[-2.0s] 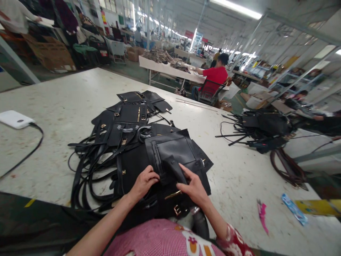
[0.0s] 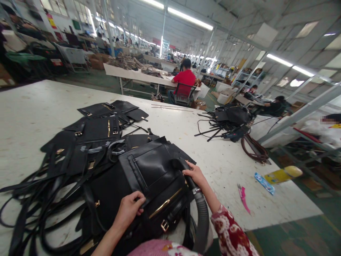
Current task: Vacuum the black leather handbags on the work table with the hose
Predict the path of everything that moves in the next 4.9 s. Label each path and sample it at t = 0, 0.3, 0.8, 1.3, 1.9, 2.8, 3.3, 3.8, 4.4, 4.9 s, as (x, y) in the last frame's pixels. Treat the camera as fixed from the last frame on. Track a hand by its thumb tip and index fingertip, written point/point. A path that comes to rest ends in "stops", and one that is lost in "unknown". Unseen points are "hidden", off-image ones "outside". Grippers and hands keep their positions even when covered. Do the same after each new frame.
vacuum hose with black nozzle: (189, 176) (192, 166) (190, 175) (186, 172) (152, 188) (207, 193) (232, 202) (188, 202) (148, 179) (148, 181)
black leather handbag: (133, 178) (135, 177) (133, 177) (135, 179) (134, 184) (144, 164) (142, 176) (140, 188) (140, 191) (140, 194)
left hand: (146, 198)/(144, 202) (144, 199)/(143, 197) (145, 199)/(145, 196) (140, 205)/(141, 200) (142, 216)/(146, 214) (138, 173)/(142, 171) unknown
right hand: (184, 172)/(183, 161) (187, 161)/(187, 150) (184, 171)/(180, 160) (182, 170)/(182, 157) (145, 187)/(140, 173) (202, 194)/(209, 177) (227, 203)/(235, 186) (188, 215)/(186, 188) (142, 182)/(139, 167) (145, 187)/(140, 171)

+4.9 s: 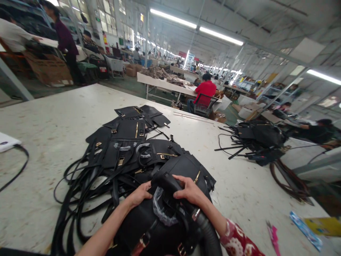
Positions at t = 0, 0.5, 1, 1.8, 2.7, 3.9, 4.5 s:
vacuum hose with black nozzle: (177, 190) (185, 207) (217, 214) (215, 192) (205, 174) (218, 200) (249, 226)
black leather handbag: (165, 201) (168, 200) (148, 199) (149, 196) (154, 205) (155, 209) (150, 148)
left hand: (152, 198)/(163, 181) (157, 204)/(167, 185) (139, 183)/(141, 173) (190, 206)/(191, 189) (186, 240)/(193, 215) (153, 194)/(151, 185) (169, 156)/(167, 150)
right hand: (175, 196)/(169, 177) (181, 215)/(176, 188) (213, 225)/(211, 195) (211, 192)/(214, 176) (199, 171)/(197, 159) (214, 197)/(215, 180) (244, 221)/(245, 200)

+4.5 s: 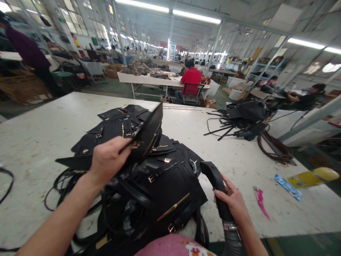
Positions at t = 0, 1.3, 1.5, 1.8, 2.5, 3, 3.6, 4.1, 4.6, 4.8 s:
vacuum hose with black nozzle: (221, 193) (212, 200) (207, 196) (207, 191) (226, 203) (206, 187) (210, 181) (200, 213) (194, 195) (185, 189)
black leather handbag: (134, 146) (112, 125) (108, 122) stops
black leather handbag: (161, 148) (161, 148) (161, 148) (145, 136) (152, 171) (153, 175) (154, 175) (153, 173) (147, 177) (147, 180)
right hand: (215, 190)/(219, 173) (208, 202)/(217, 190) (202, 198)/(212, 188) (203, 194)/(212, 184) (220, 203)/(227, 188) (201, 189)/(200, 170) (207, 182)/(208, 166) (197, 221)/(197, 197) (191, 201)/(194, 183) (181, 196)/(183, 174)

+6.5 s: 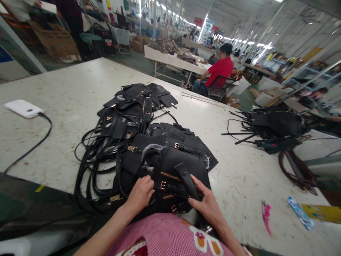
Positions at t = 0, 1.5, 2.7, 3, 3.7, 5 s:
vacuum hose with black nozzle: (191, 190) (170, 147) (214, 177) (211, 174) (242, 200) (209, 176)
black leather handbag: (164, 162) (158, 161) (162, 159) (165, 161) (171, 146) (154, 162)
left hand: (152, 189)/(152, 192) (165, 177)/(169, 164) (169, 145)/(171, 137) (170, 147)/(170, 142) (171, 165)/(182, 166) (163, 183)/(174, 183)
right hand: (192, 200)/(191, 176) (164, 146)/(161, 139) (210, 176)/(213, 162) (206, 170)/(209, 159) (238, 199)/(247, 185) (206, 176)/(209, 161)

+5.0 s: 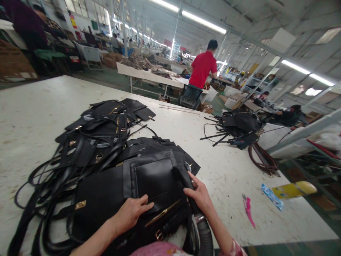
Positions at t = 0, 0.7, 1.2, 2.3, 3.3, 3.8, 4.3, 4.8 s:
vacuum hose with black nozzle: (189, 188) (176, 155) (135, 176) (137, 211) (140, 234) (146, 228) (142, 221) (181, 168)
black leather handbag: (131, 186) (131, 191) (128, 194) (131, 191) (132, 191) (131, 191) (130, 192) (136, 191)
left hand: (143, 209)/(156, 205) (138, 219)/(150, 211) (117, 227)/(127, 224) (118, 222)/(117, 214) (120, 221)/(125, 220) (120, 223)/(125, 218) (125, 223)/(128, 223) (150, 167)/(154, 157)
right hand: (185, 189)/(187, 171) (170, 153)/(172, 143) (128, 179)/(129, 162) (136, 222)/(130, 197) (147, 253)/(133, 220) (155, 246)/(143, 214) (146, 243)/(137, 209) (177, 168)/(176, 155)

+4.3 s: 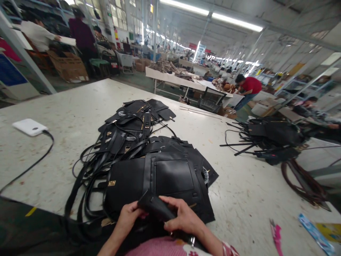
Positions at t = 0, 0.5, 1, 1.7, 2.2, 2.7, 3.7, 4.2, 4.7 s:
vacuum hose with black nozzle: (163, 211) (200, 170) (196, 161) (199, 165) (216, 183) (225, 205) (228, 208) (210, 207) (203, 191)
black leather handbag: (150, 183) (154, 186) (159, 181) (159, 182) (152, 186) (141, 92) (144, 110) stops
black leather handbag: (169, 225) (169, 225) (169, 225) (169, 225) (169, 225) (169, 225) (166, 189) (164, 180) hidden
left hand: (146, 209)/(148, 210) (171, 164)/(175, 155) (182, 157)/(185, 157) (177, 159)/(181, 155) (157, 165)/(158, 166) (154, 90)/(151, 82) (173, 163)/(171, 161) (168, 158)/(165, 154) unknown
right hand: (166, 232)/(158, 199) (196, 170)/(196, 157) (193, 159)/(195, 149) (197, 163)/(201, 155) (213, 183)/(219, 175) (220, 202)/(227, 192) (223, 210)/(227, 192) (206, 212)/(208, 191) (200, 198)/(203, 178)

